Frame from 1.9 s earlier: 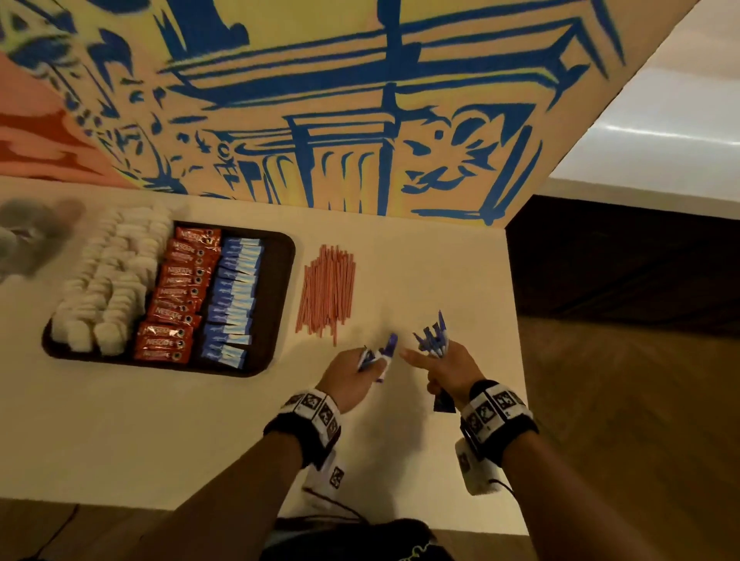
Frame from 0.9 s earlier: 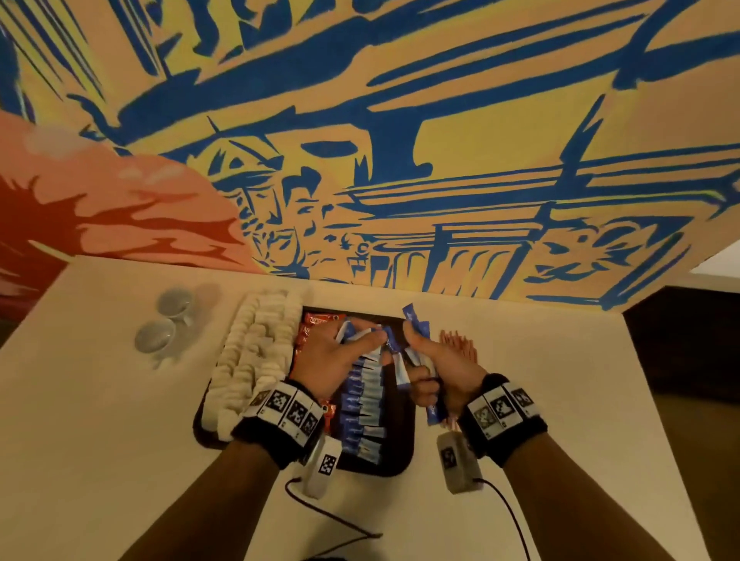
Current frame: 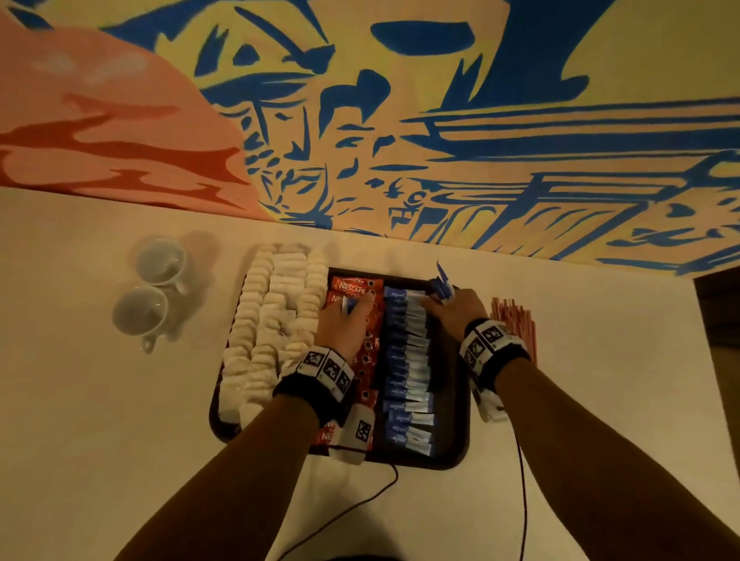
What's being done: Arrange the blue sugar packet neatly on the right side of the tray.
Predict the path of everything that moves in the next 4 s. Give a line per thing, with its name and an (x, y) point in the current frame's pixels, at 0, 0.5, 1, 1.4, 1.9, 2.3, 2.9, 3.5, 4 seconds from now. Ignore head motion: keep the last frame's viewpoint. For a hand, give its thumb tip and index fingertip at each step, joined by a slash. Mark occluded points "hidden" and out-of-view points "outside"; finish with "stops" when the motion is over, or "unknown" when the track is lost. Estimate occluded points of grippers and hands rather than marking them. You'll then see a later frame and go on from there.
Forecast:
bunch of blue sugar packets: (443, 287) (442, 277) (435, 304) (463, 303) (464, 301) (447, 289) (431, 313) (584, 367) (610, 387)
small bunch of blue sugar packets: (348, 304) (354, 313) (388, 338) (348, 323) (352, 330) (337, 333) (392, 354) (421, 385) (464, 425)
left hand: (369, 291)/(368, 317) (359, 304)/(368, 307) (385, 343)/(396, 328) (369, 312)/(380, 318) (366, 310)/(381, 339) (349, 315)/(364, 340) (386, 302)/(418, 355) (466, 380)/(477, 386) (519, 415)/(526, 423)
right hand: (423, 297)/(443, 311) (422, 287)/(446, 297) (406, 325)/(406, 341) (433, 321)/(438, 329) (437, 318)/(445, 333) (427, 302)/(435, 306) (398, 330)/(418, 349) (535, 383)/(515, 367) (552, 398)/(558, 408)

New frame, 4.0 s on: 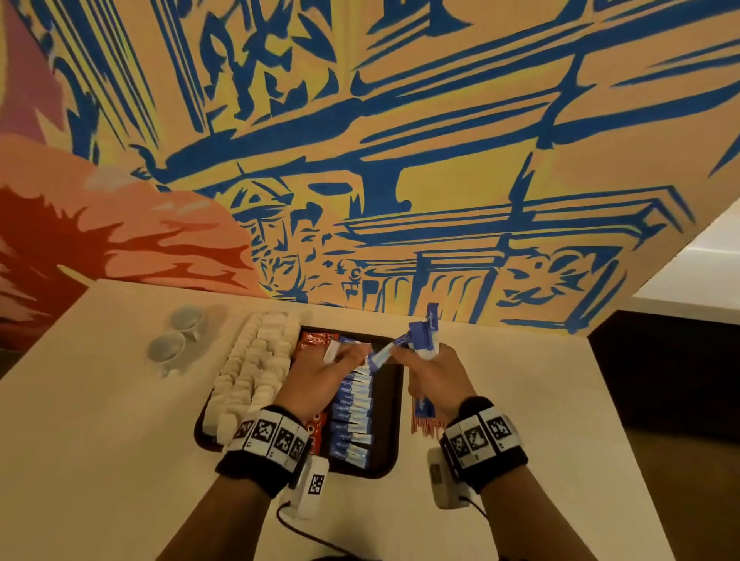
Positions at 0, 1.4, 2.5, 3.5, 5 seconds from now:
bunch of blue sugar packets: (424, 341) (369, 345) (385, 350) (375, 349) (385, 365)
small bunch of blue sugar packets: (333, 350) (317, 342) (351, 365) hidden hidden
left hand: (363, 345)/(370, 354) (308, 344)/(310, 343) (340, 364)/(348, 359) (365, 327)/(372, 325) (342, 366)/(339, 363)
right hand: (393, 348)/(400, 358) (359, 356)/(368, 360) (361, 361)/(374, 372) (360, 361)/(375, 370) (372, 370)/(385, 385)

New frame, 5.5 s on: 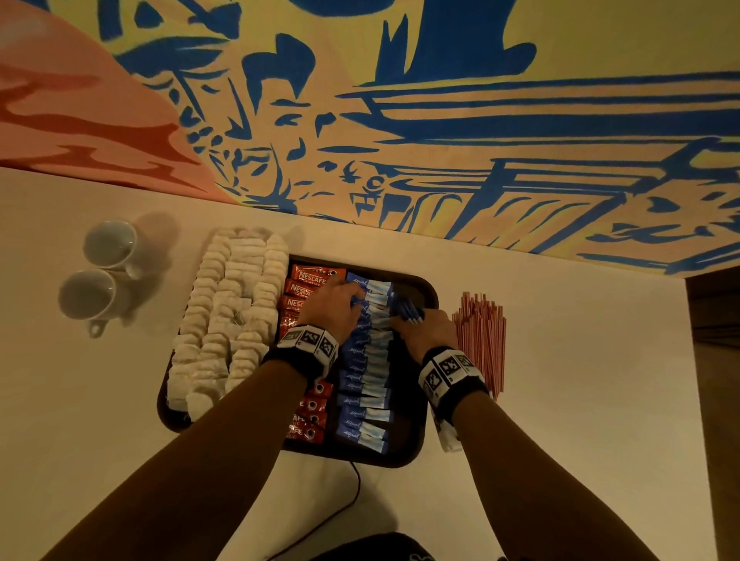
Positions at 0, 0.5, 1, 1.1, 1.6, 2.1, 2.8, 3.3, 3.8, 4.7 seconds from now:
bunch of blue sugar packets: (408, 311) (432, 322) (520, 386) (561, 412) outside outside outside outside (498, 350) (403, 336)
blue sugar packet: hidden hidden hidden hidden outside hidden outside (480, 539) (281, 329) (359, 354)
left hand: (359, 303)/(361, 294) (354, 298)/(357, 290) (513, 356)/(524, 332) (551, 375)/(563, 359) unknown
right hand: (392, 317)/(403, 331) (417, 318)/(409, 326) (473, 377)/(492, 418) (505, 406)/(523, 437) outside unknown

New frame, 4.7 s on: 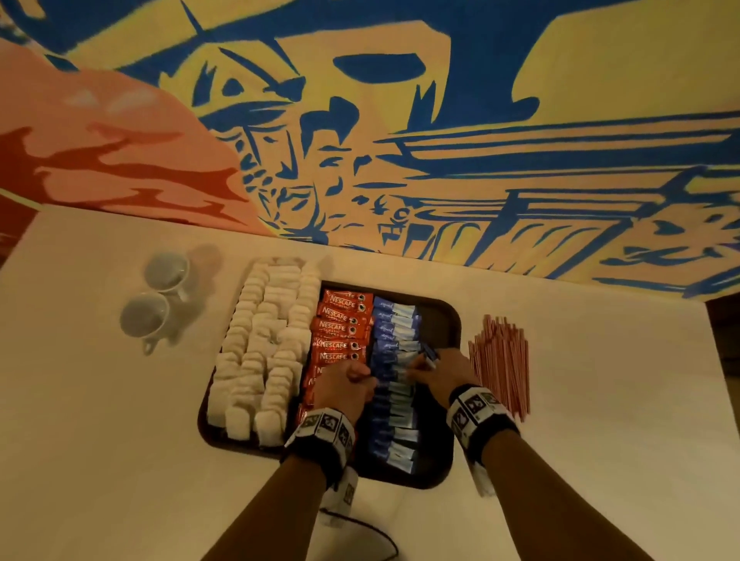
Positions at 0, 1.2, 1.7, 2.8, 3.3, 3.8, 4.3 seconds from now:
bunch of blue sugar packets: (429, 355) (577, 471) (663, 527) (475, 400) (433, 380) (454, 371) (481, 431)
blue sugar packet: hidden (524, 420) (513, 457) (343, 407) (381, 424) (394, 414) hidden
left hand: (375, 383)/(370, 373) (475, 395)/(477, 405) (468, 410)/(516, 433) (337, 394)/(325, 378) (360, 410)/(361, 407) (379, 404)/(368, 404) (439, 384)/(444, 382)
right hand: (408, 373)/(417, 377) (515, 477)/(529, 477) (597, 508)/(570, 522) (447, 415)/(454, 420) (410, 395)/(415, 399) (427, 360)/(432, 388) (455, 402)/(438, 419)

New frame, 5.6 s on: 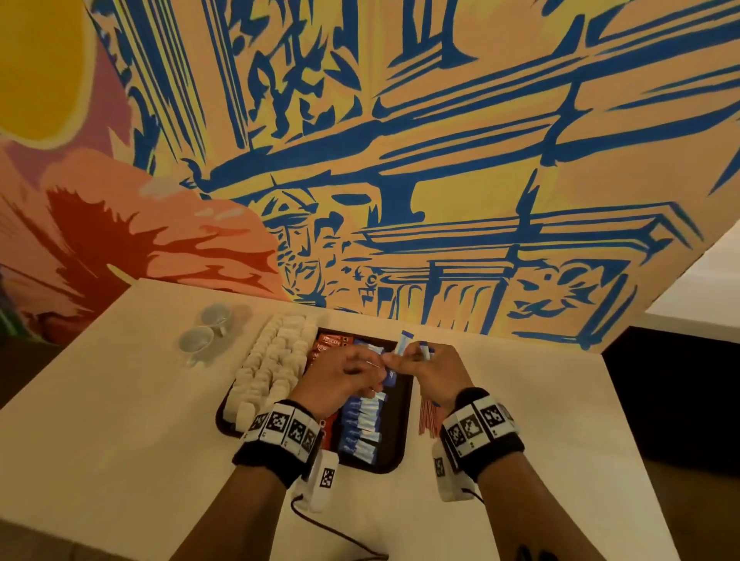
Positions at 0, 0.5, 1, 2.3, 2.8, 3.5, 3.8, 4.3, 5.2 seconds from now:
bunch of blue sugar packets: (423, 353) (399, 391) hidden hidden (381, 416) (395, 425) hidden hidden hidden
blue sugar packet: hidden hidden hidden hidden hidden hidden (391, 415) (383, 417) (358, 448)
left hand: (382, 374)/(381, 365) (346, 399)/(353, 393) (345, 417)/(352, 421) (358, 406)/(359, 399) (351, 424)/(350, 416) (361, 425)/(363, 417) (378, 426)/(378, 417) (366, 428)/(365, 420) (341, 437)/(338, 433)
right hand: (384, 354)/(407, 363) (369, 386)/(373, 400) (392, 422)/(386, 430) (364, 400)/(364, 428) (364, 410)/(366, 420) (394, 419)/(383, 412) (400, 400)/(391, 395) (394, 415)/(395, 411) (373, 449)/(374, 450)

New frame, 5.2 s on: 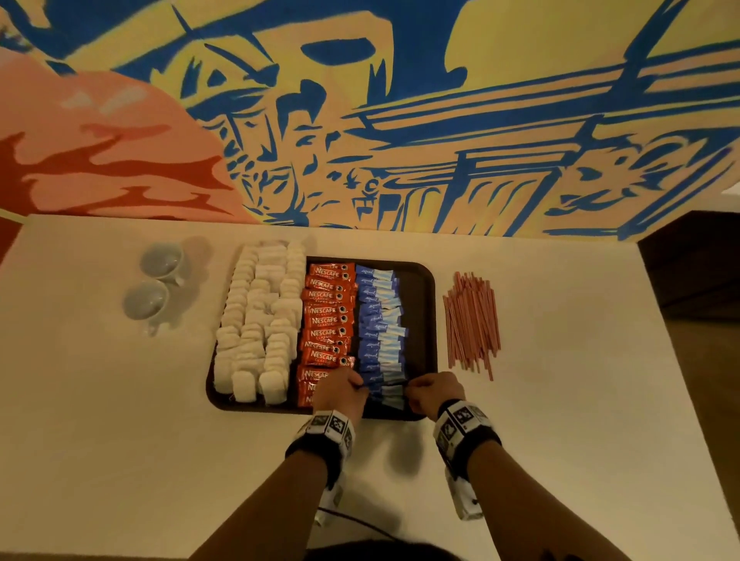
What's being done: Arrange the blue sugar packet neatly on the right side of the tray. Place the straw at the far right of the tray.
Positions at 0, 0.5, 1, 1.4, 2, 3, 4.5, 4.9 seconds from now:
bundle of red straws: (471, 322) (471, 322) (477, 318) (475, 314) (482, 310) (510, 305) (445, 333) (434, 331)
left hand: (365, 385)/(360, 380) (358, 377)/(350, 374) (477, 340)/(467, 339) (478, 328)/(465, 323) (481, 333)/(484, 329) (511, 331)/(519, 323) (400, 348)/(426, 359) (389, 356)/(409, 361)
right hand: (404, 392)/(405, 392) (454, 349)/(464, 360) (491, 307)/(503, 316) (463, 314)/(480, 323) (469, 303)/(473, 316) (499, 298)/(484, 312) (406, 323)/(422, 352) (393, 311)/(396, 338)

